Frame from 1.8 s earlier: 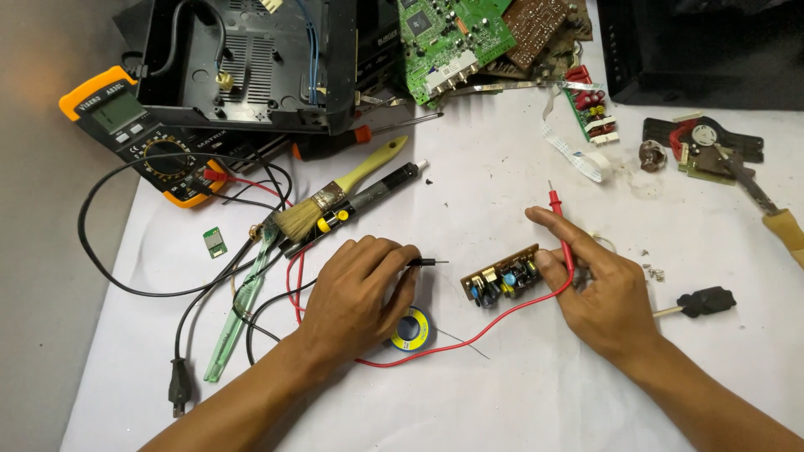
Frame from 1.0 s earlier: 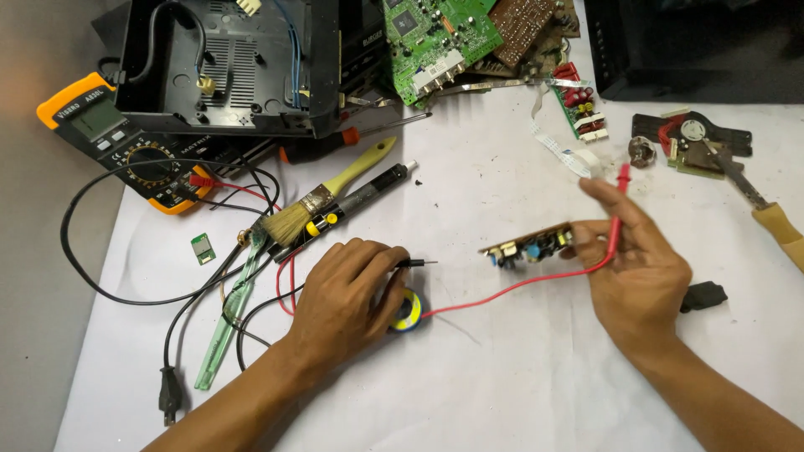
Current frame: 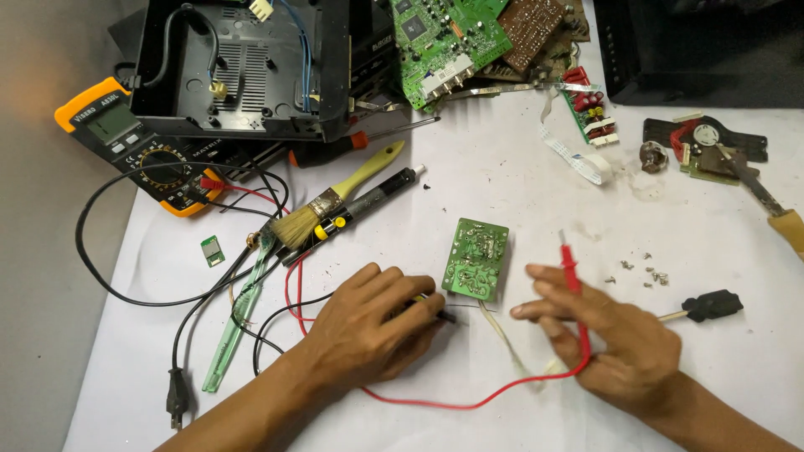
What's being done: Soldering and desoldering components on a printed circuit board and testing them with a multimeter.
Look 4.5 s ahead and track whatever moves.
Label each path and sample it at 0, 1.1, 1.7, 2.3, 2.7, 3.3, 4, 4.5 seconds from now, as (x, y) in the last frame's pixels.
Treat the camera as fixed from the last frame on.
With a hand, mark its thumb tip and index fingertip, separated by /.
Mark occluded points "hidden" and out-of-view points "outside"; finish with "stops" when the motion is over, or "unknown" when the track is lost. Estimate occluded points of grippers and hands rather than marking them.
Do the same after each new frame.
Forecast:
small green circuit board: (476, 259) (489, 254) (505, 276) (501, 290) (498, 293) (497, 292) (495, 283) (497, 282)
red multimeter probe: (572, 276) (543, 230) (565, 243) (548, 245) (543, 251) (542, 250) (550, 280) (553, 279)
black multimeter probe: (443, 315) (448, 322) (456, 343) (431, 297) hidden hidden hidden hidden
left hand: (441, 316)/(439, 302) (445, 320)/(461, 281) (459, 344)/(449, 329) (432, 305)/(441, 268) (433, 302)/(447, 291) (432, 300)/(451, 289) (429, 295)/(449, 282) (435, 293)/(450, 283)
right hand: (545, 327)/(541, 290) (517, 280)/(519, 224) (526, 291)/(537, 247) (509, 316)/(525, 243) (503, 323)/(520, 248) (505, 322)/(520, 246) (566, 321)/(545, 270) (578, 291)/(545, 266)

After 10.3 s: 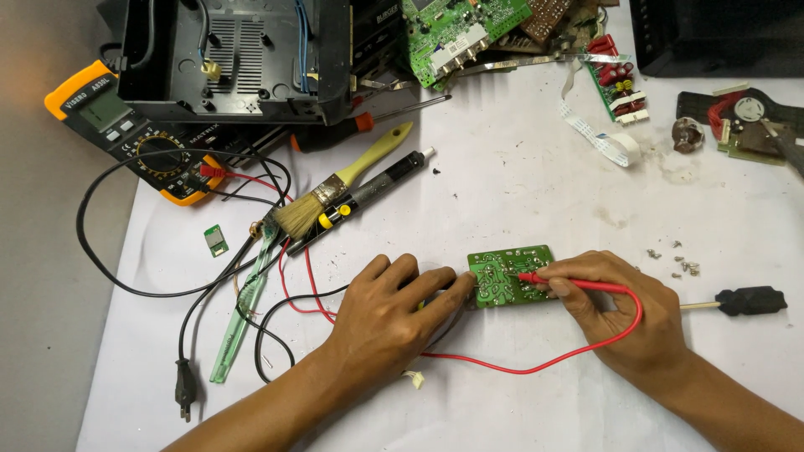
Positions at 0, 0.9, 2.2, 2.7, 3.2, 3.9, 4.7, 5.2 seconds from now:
right hand: (560, 281)/(547, 273) (556, 278)/(546, 273) (566, 278)/(551, 280) (566, 280)/(554, 280) (571, 281)/(559, 285) stops

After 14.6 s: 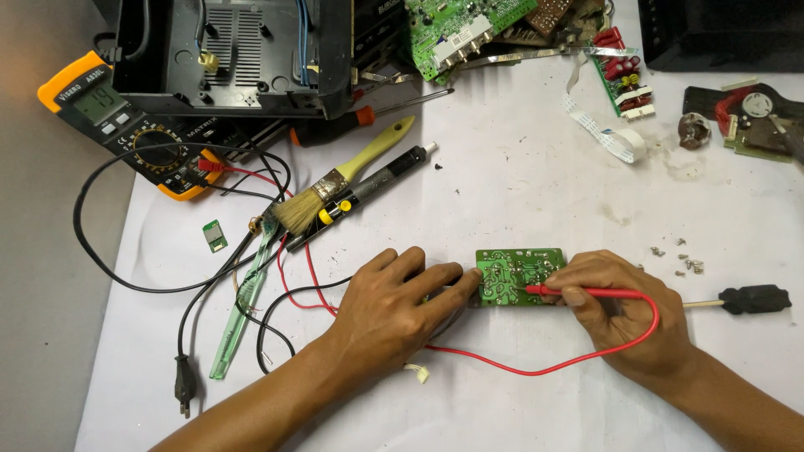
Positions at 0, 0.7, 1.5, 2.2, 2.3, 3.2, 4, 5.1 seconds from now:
red multimeter probe: (563, 291) (559, 300) (557, 300) (561, 302) (561, 302) (556, 304) (554, 308) (555, 311)
right hand: (569, 287)/(558, 281) (564, 300)/(547, 292) (556, 300)/(544, 293) (564, 300)/(551, 297) (564, 300)/(550, 297) (564, 309)/(547, 299) (559, 311)/(544, 305) (558, 312)/(546, 308)

